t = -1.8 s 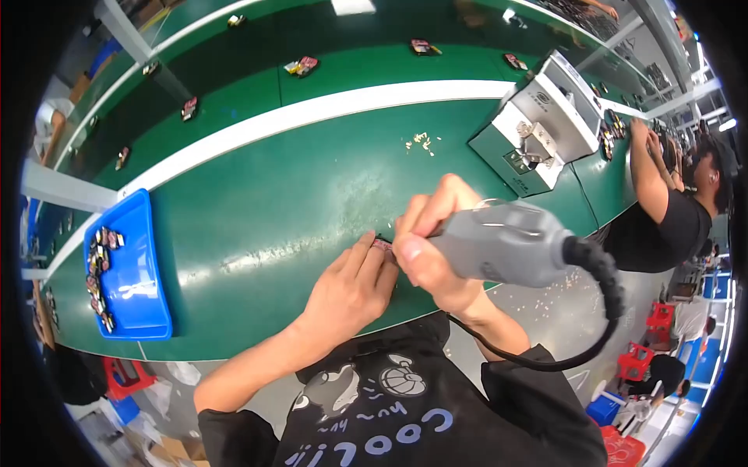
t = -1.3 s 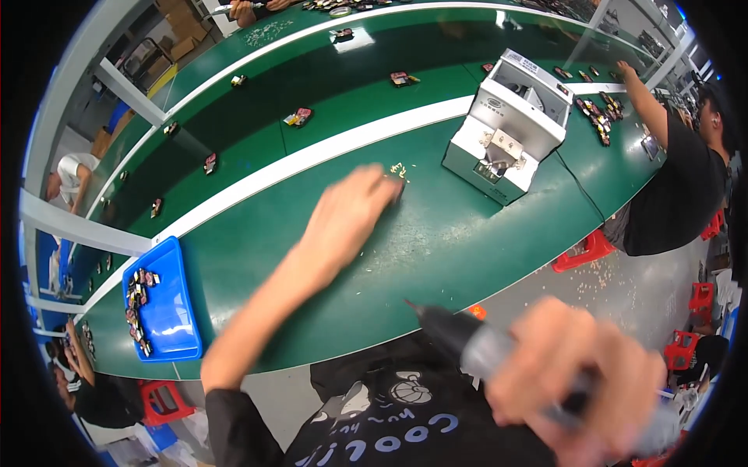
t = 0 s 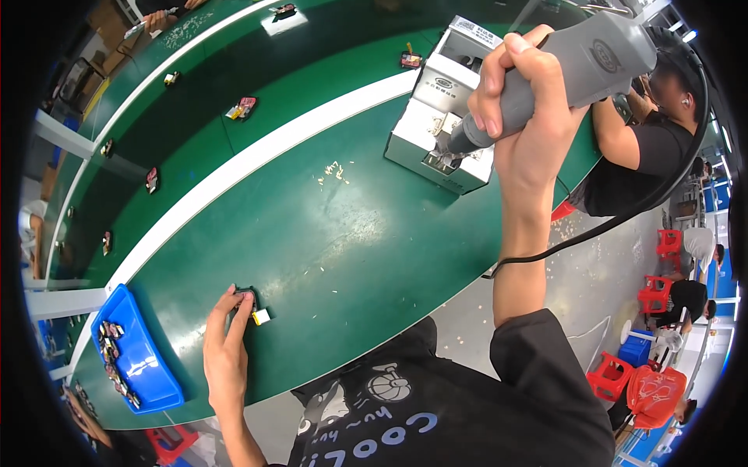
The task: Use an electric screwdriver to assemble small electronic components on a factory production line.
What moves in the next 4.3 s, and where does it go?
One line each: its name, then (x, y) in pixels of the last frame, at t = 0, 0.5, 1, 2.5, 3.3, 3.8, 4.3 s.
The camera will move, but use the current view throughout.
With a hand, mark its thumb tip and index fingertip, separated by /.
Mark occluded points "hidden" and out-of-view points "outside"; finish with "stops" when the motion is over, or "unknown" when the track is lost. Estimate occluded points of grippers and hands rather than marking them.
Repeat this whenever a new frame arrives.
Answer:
gray electric screwdriver: (555, 79) (391, 262) (258, 301) (582, 127) (389, 232) (251, 284) (238, 279)
small black and pink electronic component: (248, 301) (283, 294) (285, 300) (347, 83) stops
small black and pink electronic component: (242, 109) hidden hidden (294, 79) (287, 289) (300, 286) (300, 283)
left hand: (237, 331)/(247, 298) (280, 313)/(280, 298) (283, 317)/(282, 307) (295, 90)/(294, 64) (266, 320)/(261, 297) (272, 312)/(268, 305) (273, 312)/(272, 307)
right hand: (520, 40)/(514, 64) (446, 212)/(397, 218) (248, 273)/(246, 276) (585, 86)/(562, 57) (400, 178)/(377, 192) (240, 254)/(227, 255) (227, 265)/(225, 262)

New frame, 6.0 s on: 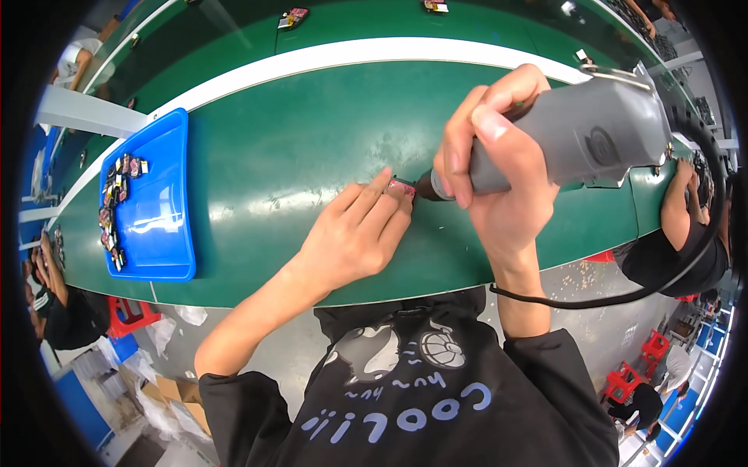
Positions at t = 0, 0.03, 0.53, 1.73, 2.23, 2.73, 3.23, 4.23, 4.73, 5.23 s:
gray electric screwdriver: (549, 140) (548, 138) (534, 149) (541, 141) (545, 137) (594, 199) (601, 215) (567, 295) (578, 302) (565, 223)
small black and pink electronic component: (400, 190) (399, 190) (397, 192) (395, 193) (390, 195) (353, 196) (360, 193) (456, 177) (467, 188) (98, 221)
left hand: (393, 211)/(398, 203) (393, 212)/(398, 203) (396, 211)/(391, 213) (387, 218)/(393, 201) (383, 222)/(388, 205) (334, 207)/(331, 198) (355, 206)/(344, 199) (446, 217)/(446, 204) (471, 229)/(460, 236) (143, 223)/(124, 230)
right hand: (480, 113)/(487, 116) (481, 115)/(486, 116) (499, 127)/(497, 122) (631, 235)/(488, 126) (661, 206)/(499, 99) (704, 260)/(632, 161) (699, 256)/(627, 166) (455, 222)/(522, 208) (469, 229)/(542, 225) (532, 231)/(545, 193)

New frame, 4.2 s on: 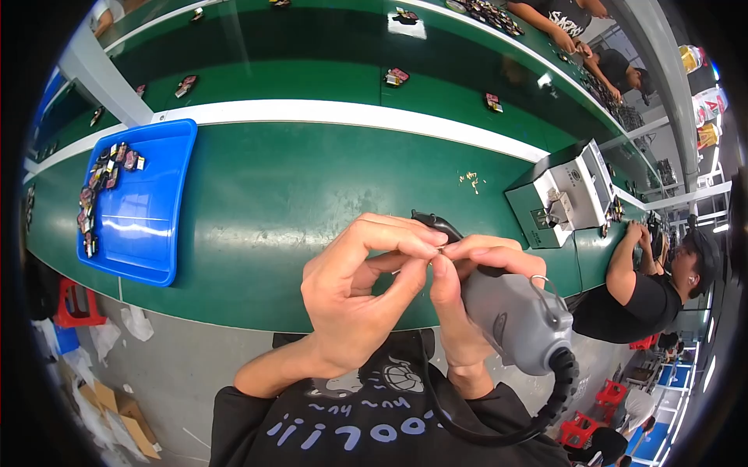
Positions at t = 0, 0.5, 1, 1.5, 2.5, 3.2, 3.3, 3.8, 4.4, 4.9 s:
gray electric screwdriver: (512, 313) (520, 317) (510, 269) (608, 237) (642, 350) (636, 209) (634, 209) (575, 256) (510, 244) (505, 253)
small black and pink electronic component: (436, 228) (443, 236) (158, 190) (48, 216) (59, 195) stops
small black and pink electronic component: (397, 77) (397, 77) (397, 77) (397, 77) (539, 122) (351, 224) (353, 231) (412, 251) (396, 248) (395, 250)
left hand: (423, 256)/(427, 246) (440, 268)/(435, 268) (148, 213)/(129, 213) (57, 220)/(49, 212) (512, 118)/(522, 107) (311, 243)/(341, 227) (312, 242)/(339, 227) (369, 269)/(387, 258) (374, 267)/(382, 261) (372, 269)/(375, 267)
right hand: (428, 261)/(479, 251) (439, 267)/(492, 263) (484, 274)/(496, 248) (587, 226)/(605, 217) (670, 373)/(673, 331) (632, 182)/(628, 185) (628, 182)/(624, 186) (607, 234)/(587, 230) (510, 220)/(496, 213) (514, 229)/(500, 222)

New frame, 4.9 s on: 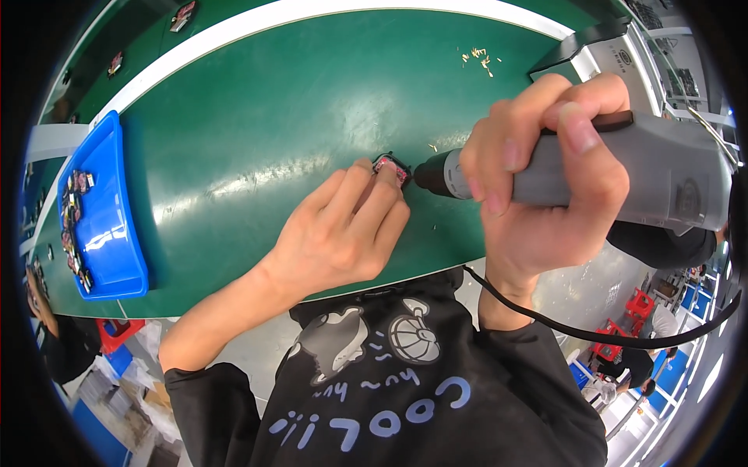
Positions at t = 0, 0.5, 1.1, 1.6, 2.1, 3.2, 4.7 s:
gray electric screwdriver: (579, 169) (590, 202) (578, 211) (634, 234) (623, 215) (693, 252) (596, 297)
small black and pink electronic component: (392, 170) (393, 168) (301, 103) (309, 107) (302, 105) (299, 102) hidden
left hand: (373, 194)/(375, 192) (378, 207)/(385, 195) (283, 112)/(293, 94) (290, 115)/(298, 100) (279, 113)/(290, 99) (279, 113)/(285, 101) outside
right hand: (590, 127)/(567, 113) (575, 173)/(565, 161) (611, 177)/(581, 164) (676, 243)/(669, 226) (648, 207)/(637, 193) (714, 302)/(720, 272) (616, 311)/(606, 297)

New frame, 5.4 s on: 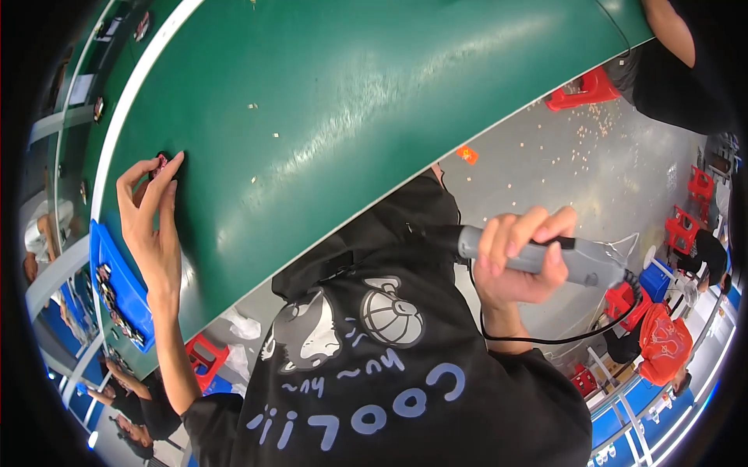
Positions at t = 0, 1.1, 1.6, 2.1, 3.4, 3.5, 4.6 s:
gray electric screwdriver: (528, 255) hidden hidden hidden (105, 206) (104, 205) hidden
small black and pink electronic component: (160, 166) (155, 202) (171, 188) (226, 182) (252, 174) (252, 173) outside
left hand: (167, 184)/(179, 158) (186, 205)/(183, 188) (209, 208)/(202, 183) (243, 206)/(238, 182) (251, 208)/(244, 187) (251, 207)/(244, 186) outside

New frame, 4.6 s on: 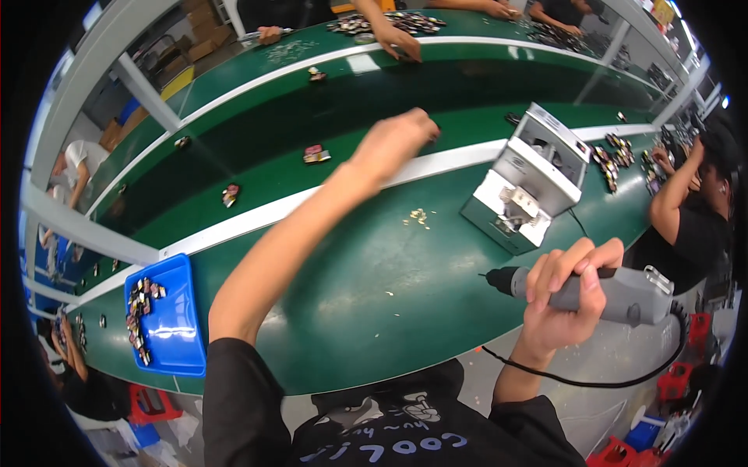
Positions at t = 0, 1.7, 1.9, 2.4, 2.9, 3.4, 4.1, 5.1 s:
gray electric screwdriver: (584, 290) (395, 304) (373, 301) (366, 295) (397, 315) (617, 254) (560, 167) (465, 285)
small black and pink electronic component: (430, 132) (477, 116) stops
small black and pink electronic component: hidden (319, 313) (318, 310) (316, 308) (323, 311) (425, 139) (425, 139) hidden
small black and pink electronic component: (316, 153) (316, 153) (316, 153) (316, 153) (316, 153) (387, 139) (315, 286) (351, 316)
left hand: (420, 150)/(431, 135) (338, 323)/(338, 317) (338, 324)/(339, 318) (339, 319)/(336, 324) (335, 332)/(337, 325) (384, 138)/(384, 115) (307, 302)/(306, 278) (358, 329)/(366, 318)
right hand: (593, 267)/(588, 265) (390, 277)/(384, 277) (375, 277)/(363, 279) (353, 275)/(353, 275) (338, 309)/(365, 295) (620, 223)/(617, 216) (547, 137)/(545, 149) (481, 254)/(463, 260)

